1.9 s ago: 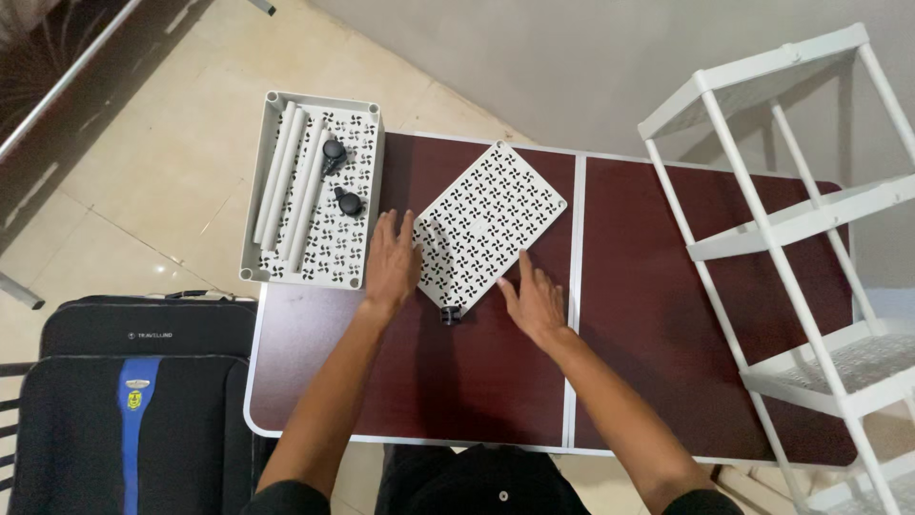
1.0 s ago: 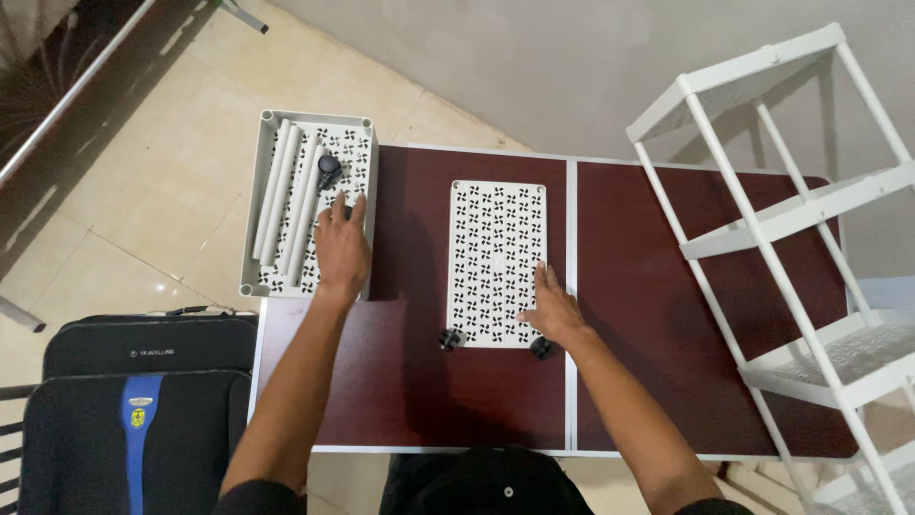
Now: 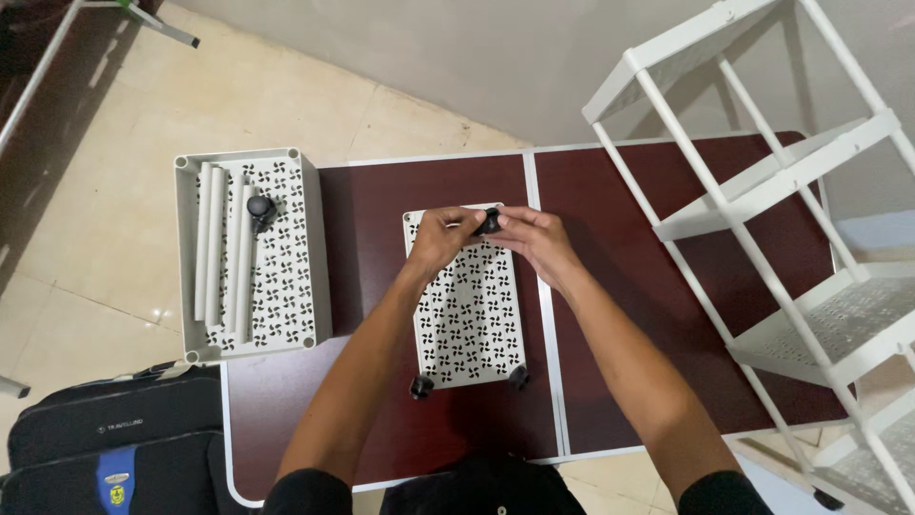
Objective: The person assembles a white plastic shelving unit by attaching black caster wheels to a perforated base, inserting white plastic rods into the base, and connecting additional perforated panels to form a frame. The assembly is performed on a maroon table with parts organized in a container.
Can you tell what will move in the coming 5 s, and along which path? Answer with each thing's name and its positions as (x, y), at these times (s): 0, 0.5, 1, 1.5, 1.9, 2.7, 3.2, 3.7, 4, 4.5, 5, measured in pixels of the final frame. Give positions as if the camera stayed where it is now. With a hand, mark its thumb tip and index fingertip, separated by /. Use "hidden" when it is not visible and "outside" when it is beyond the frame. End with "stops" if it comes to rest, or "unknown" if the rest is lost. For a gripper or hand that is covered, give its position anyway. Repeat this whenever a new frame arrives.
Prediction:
black caster wheel: (489, 222) (505, 201) (506, 205) (505, 211) (503, 213) (508, 217) (503, 218) (501, 221) (508, 218) stops
black caster wheel: (260, 210) (260, 210) (260, 210) (260, 210) (260, 210) (260, 210) (260, 210) (260, 210) (260, 210) (277, 200) (294, 190)
left hand: (481, 215)/(484, 219) (498, 195)/(498, 189) (498, 199)/(494, 198) (498, 204)/(496, 204) (499, 207)/(487, 215) (502, 208)/(492, 219) (496, 217)/(488, 222) (499, 215)/(494, 213) (502, 212)/(496, 210) (311, 180)/(298, 157) (311, 199)/(289, 188)
right hand: (502, 219)/(493, 211) (518, 193)/(518, 192) (518, 197)/(517, 196) (515, 204)/(516, 203) (507, 208)/(507, 215) (511, 214)/(519, 214) (505, 216)/(511, 218) (505, 218)/(508, 224) (514, 212)/(525, 214) (528, 194)/(528, 182) (459, 217)/(454, 215)

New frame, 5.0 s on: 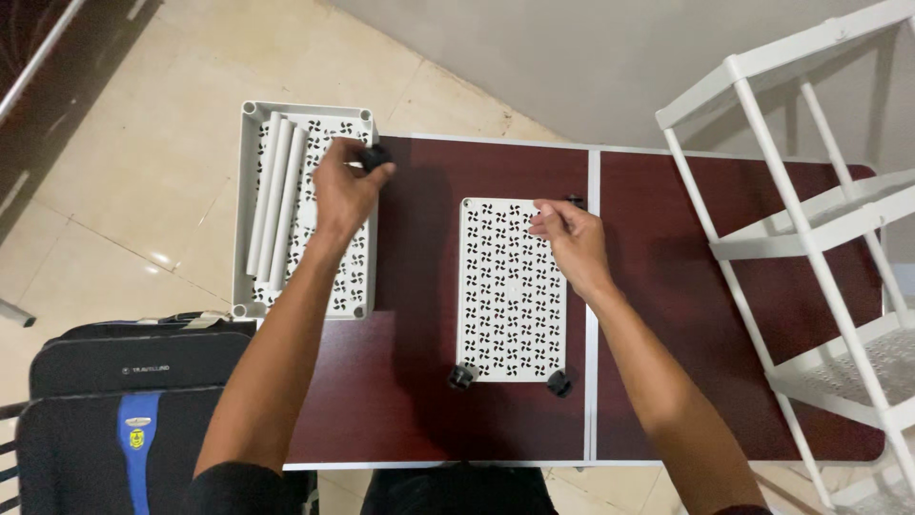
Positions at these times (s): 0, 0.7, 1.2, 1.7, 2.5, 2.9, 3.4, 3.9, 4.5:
white perforated base tray: (512, 290) (512, 290) (512, 290) (512, 290) (512, 290) (512, 290) (509, 291) (524, 277) (544, 291)
black caster wheel: (575, 205) (575, 205) (575, 205) (575, 205) (575, 205) (575, 205) (567, 207) (593, 185) (628, 198)
black caster wheel: (373, 157) (481, 207) (468, 201) (467, 206) (466, 212) (472, 204) (459, 202) (466, 198) (510, 329)
left hand: (389, 169)/(366, 154) (471, 201)/(470, 197) (462, 200)/(463, 198) (461, 203)/(461, 209) (462, 207)/(462, 217) (467, 209)/(464, 220) (458, 203)/(458, 198) (463, 205)/(463, 197) (523, 363)/(484, 333)
right hand: (542, 206)/(532, 203) (486, 205)/(481, 199) (475, 200)/(477, 201) (474, 203)/(477, 206) (473, 208)/(478, 211) (478, 201)/(479, 206) (580, 211)/(578, 207) (599, 187)/(594, 185) (566, 234)/(583, 185)

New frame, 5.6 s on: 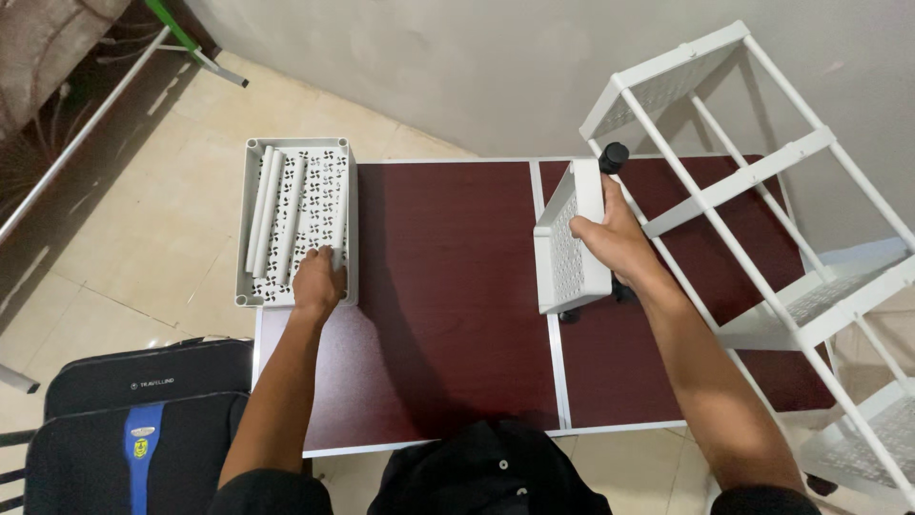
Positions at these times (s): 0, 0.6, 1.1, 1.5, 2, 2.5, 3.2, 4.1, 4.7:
white perforated base tray: (572, 240) (579, 237) (575, 237) (577, 236) (577, 235) (579, 232) (589, 223) (587, 212) (581, 233)
black caster wheel: (613, 156) (618, 151) (610, 151) (611, 152) (611, 153) (619, 153) (633, 147) (632, 142) (630, 151)
black caster wheel: (623, 290) (631, 286) (626, 287) (626, 289) (626, 293) (625, 290) (636, 284) (633, 274) (640, 287)
white plastic rod: (340, 215) (325, 199) (421, 163) (475, 169) (491, 168) (496, 168) (511, 164) (514, 160) (493, 166)
left hand: (339, 270)/(329, 255) (307, 230)/(291, 239) (398, 181)/(378, 181) (445, 183)/(425, 175) (462, 177)/(445, 168) (467, 177)/(450, 166) (486, 169)/(456, 167) (499, 160)/(468, 173) (289, 197)/(283, 202)
right hand: (576, 222)/(591, 172) (583, 220)/(591, 178) (579, 211)/(598, 175) (578, 211)/(596, 177) (575, 212)/(593, 179) (583, 222)/(620, 156) (584, 215)/(602, 145) stops

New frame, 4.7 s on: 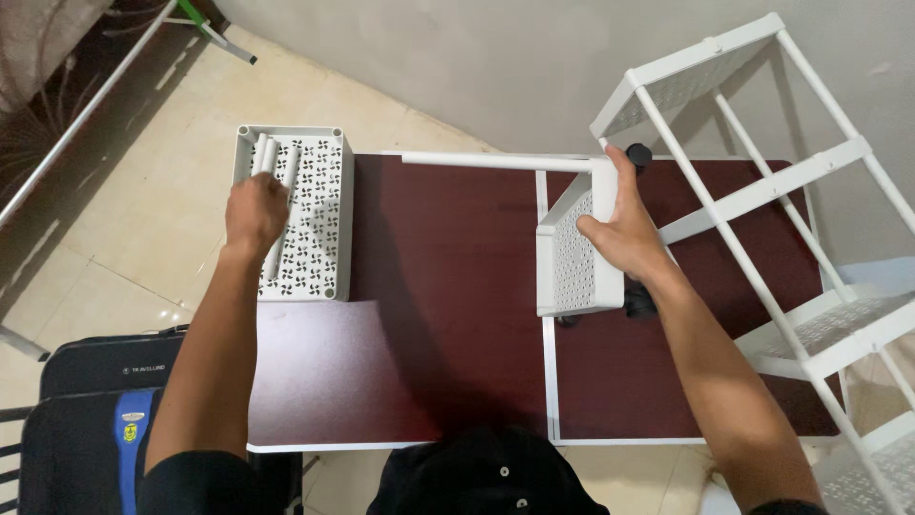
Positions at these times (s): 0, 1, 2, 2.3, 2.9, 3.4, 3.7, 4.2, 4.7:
white perforated base tray: (578, 243) (575, 239) (580, 238) (582, 243) (587, 242) (584, 237) (566, 240) (560, 244) (550, 257)
black caster wheel: (638, 156) (632, 147) (641, 149) (640, 152) (620, 153) (638, 156) (628, 159) (617, 164) (600, 177)
white plastic rod: (495, 162) (492, 151) (497, 145) (499, 153) (477, 185) (497, 154) (487, 140) (474, 154) (458, 178)
white plastic rod: (284, 207) (408, 257) (498, 281) (502, 282) (517, 289) (504, 282) (486, 277) (479, 289) (479, 306)
left hand: (282, 186)/(277, 190) (377, 273)/(353, 280) (459, 287)/(425, 284) (461, 290)/(428, 285) (479, 297)/(442, 294) (462, 291)/(429, 286) (446, 285)/(409, 281) (443, 294)/(412, 286) (445, 301)/(393, 315)
right hand: (586, 222)/(610, 145) (580, 207)/(608, 132) (576, 188)/(622, 127) (578, 179)/(625, 167) (615, 272)/(617, 200) (583, 311)/(606, 220) (565, 305)/(594, 219) (558, 315)/(579, 235) (552, 326)/(569, 246)

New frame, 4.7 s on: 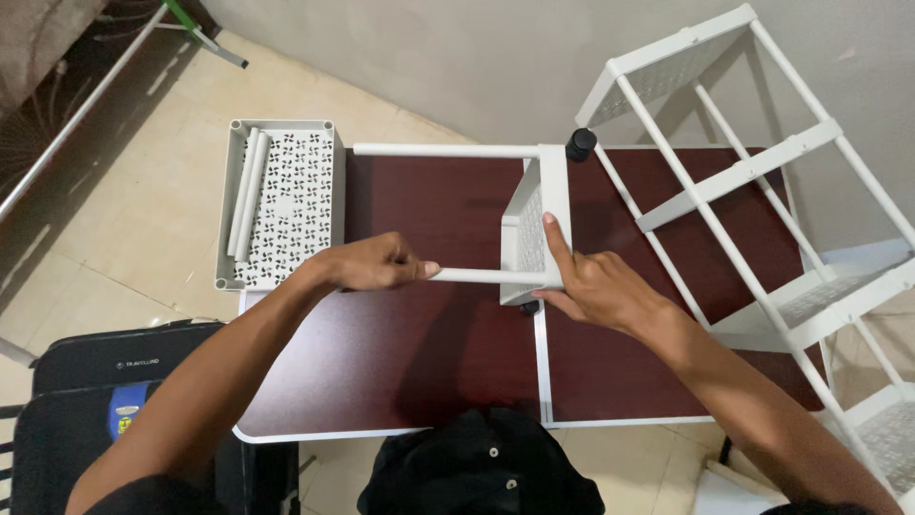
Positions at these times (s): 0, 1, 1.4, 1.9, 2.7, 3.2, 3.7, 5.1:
white perforated base tray: (536, 225) (528, 238) (533, 233) (519, 229) (517, 201) (527, 218) (539, 208) (552, 210)
black caster wheel: (580, 145) (547, 135) (542, 127) hidden hidden hidden hidden hidden
black caster wheel: hidden (580, 177) (582, 143) (548, 139) (531, 112) (513, 139) hidden hidden
white plastic rod: (446, 150) (441, 134) (469, 133) (447, 170) (439, 182) (423, 238) (455, 283) (450, 280)
white plastic rod: (469, 275) (455, 176) (461, 141) (446, 137) (434, 107) (423, 154) (444, 205) (437, 199)
left hand: (436, 270)/(386, 285) (427, 178)/(404, 173) (435, 148)/(426, 108) (473, 313)/(471, 295) (525, 245)/(524, 241) (542, 166)/(537, 175) (539, 169)/(546, 199) (389, 206)/(403, 208)
right hand: (540, 294)/(554, 214) (513, 327)/(565, 266) (520, 313)/(543, 302) (515, 291)/(543, 292) (522, 300)/(530, 261) (529, 288)/(557, 222) (531, 268)/(560, 212) (387, 226)/(410, 168)

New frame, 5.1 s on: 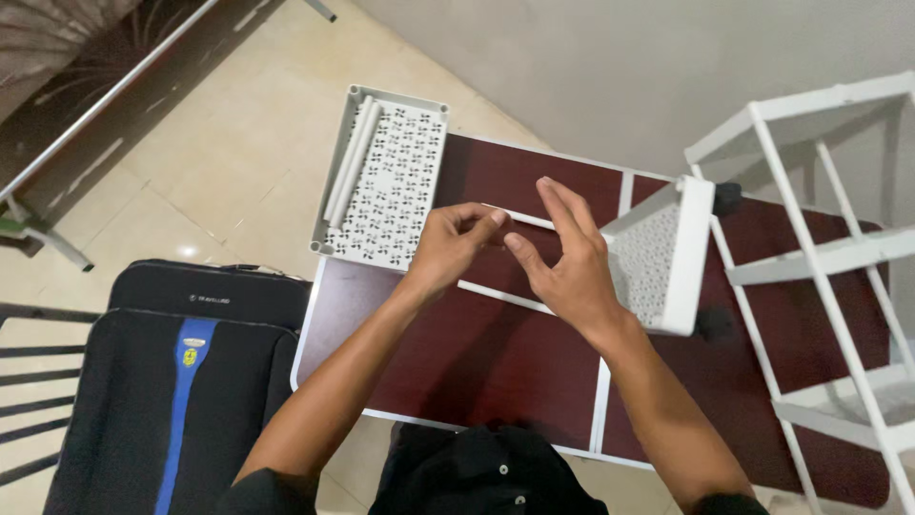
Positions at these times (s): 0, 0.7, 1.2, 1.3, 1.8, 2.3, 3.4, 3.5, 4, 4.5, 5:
white perforated base tray: (658, 257) (658, 257) (658, 257) (658, 257) (658, 257) (658, 257) (640, 246) stops
white plastic rod: (532, 220) (532, 220) (532, 220) (532, 220) (532, 220) (532, 220) (544, 213) (545, 213) (550, 202) (548, 199) (542, 203)
white plastic rod: (355, 164) (355, 164) (350, 146) (349, 145) (396, 133) (548, 138) (570, 155) (573, 155) (586, 143) (578, 152) (591, 146)
left hand: (498, 214)/(507, 217) (348, 215)/(327, 219) (348, 207)/(323, 209) (347, 207)/(323, 208) (362, 197)/(332, 179) (485, 158)/(484, 136) (519, 161)/(515, 146) (526, 162)/(522, 145) (548, 141)/(518, 121) (534, 148)/(502, 158) (551, 145)/(528, 120)
right hand: (505, 241)/(539, 184) (410, 137)/(398, 107) (394, 113)/(382, 81) (390, 111)/(378, 80) (457, 93)/(459, 73) (651, 122)/(646, 112) (654, 215)/(710, 157) (656, 215)/(711, 156) (656, 229)/(705, 147) (655, 232)/(695, 153) (656, 232)/(699, 152)

